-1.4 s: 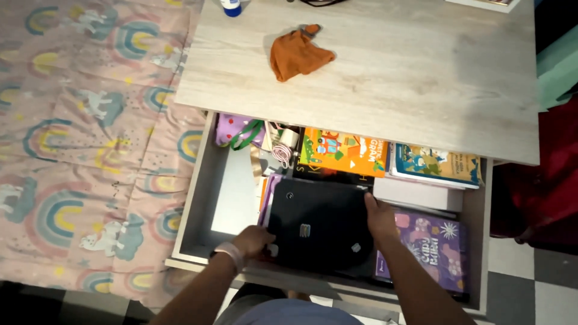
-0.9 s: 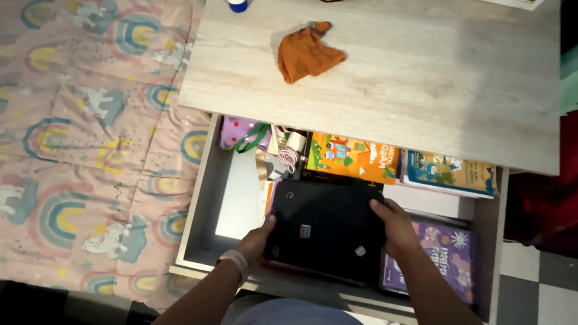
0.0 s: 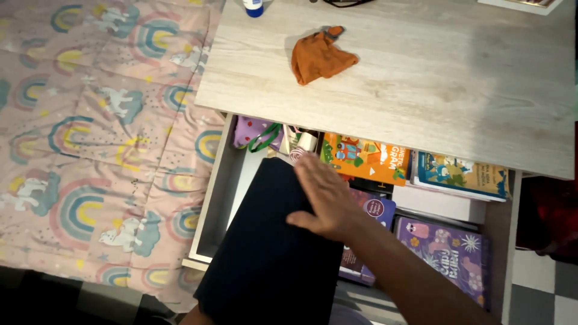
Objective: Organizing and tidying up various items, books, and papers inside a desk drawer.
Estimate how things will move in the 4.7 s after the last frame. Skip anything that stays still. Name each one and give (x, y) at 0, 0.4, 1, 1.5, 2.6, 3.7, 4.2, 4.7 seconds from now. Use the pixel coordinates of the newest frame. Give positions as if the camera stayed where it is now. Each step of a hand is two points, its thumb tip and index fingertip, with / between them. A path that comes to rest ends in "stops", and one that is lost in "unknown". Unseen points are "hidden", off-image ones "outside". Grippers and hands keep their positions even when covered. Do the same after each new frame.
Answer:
black tablet in case with stickers: (275, 248) (296, 245) (299, 307) outside outside outside hidden (368, 267)
left hand: (277, 197)/(293, 196) (278, 215)/(296, 213) (286, 223)/(305, 221) (331, 211)/(355, 208) (332, 287)/(330, 223) (301, 222)/(320, 202) (277, 214)/(301, 212) (293, 221)/(296, 227)
right hand: (289, 218)/(301, 162) (251, 324)/(227, 273) (440, 220)/(442, 231) outside/(326, 259) outside (349, 282)/(356, 207) outside/(305, 314) (389, 250)/(391, 245)

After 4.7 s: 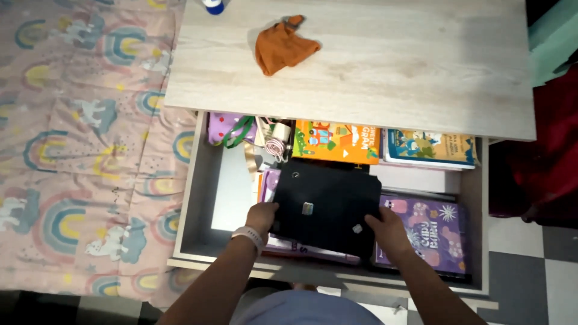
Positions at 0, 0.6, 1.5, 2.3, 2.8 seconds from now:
black tablet in case with stickers: (326, 208) (317, 193) (341, 215) stops
light wooden desk drawer: (334, 224) (334, 224) (335, 228) (342, 193) (340, 148)
left hand: (276, 203)/(279, 209) (276, 226)/(272, 224) (190, 257)/(205, 254) (191, 206)/(215, 204) (195, 153)/(214, 153)
right hand: (367, 216)/(368, 211) (359, 224)/(367, 223) (418, 301)/(409, 302) (428, 248)/(418, 252) (424, 202)/(417, 207)

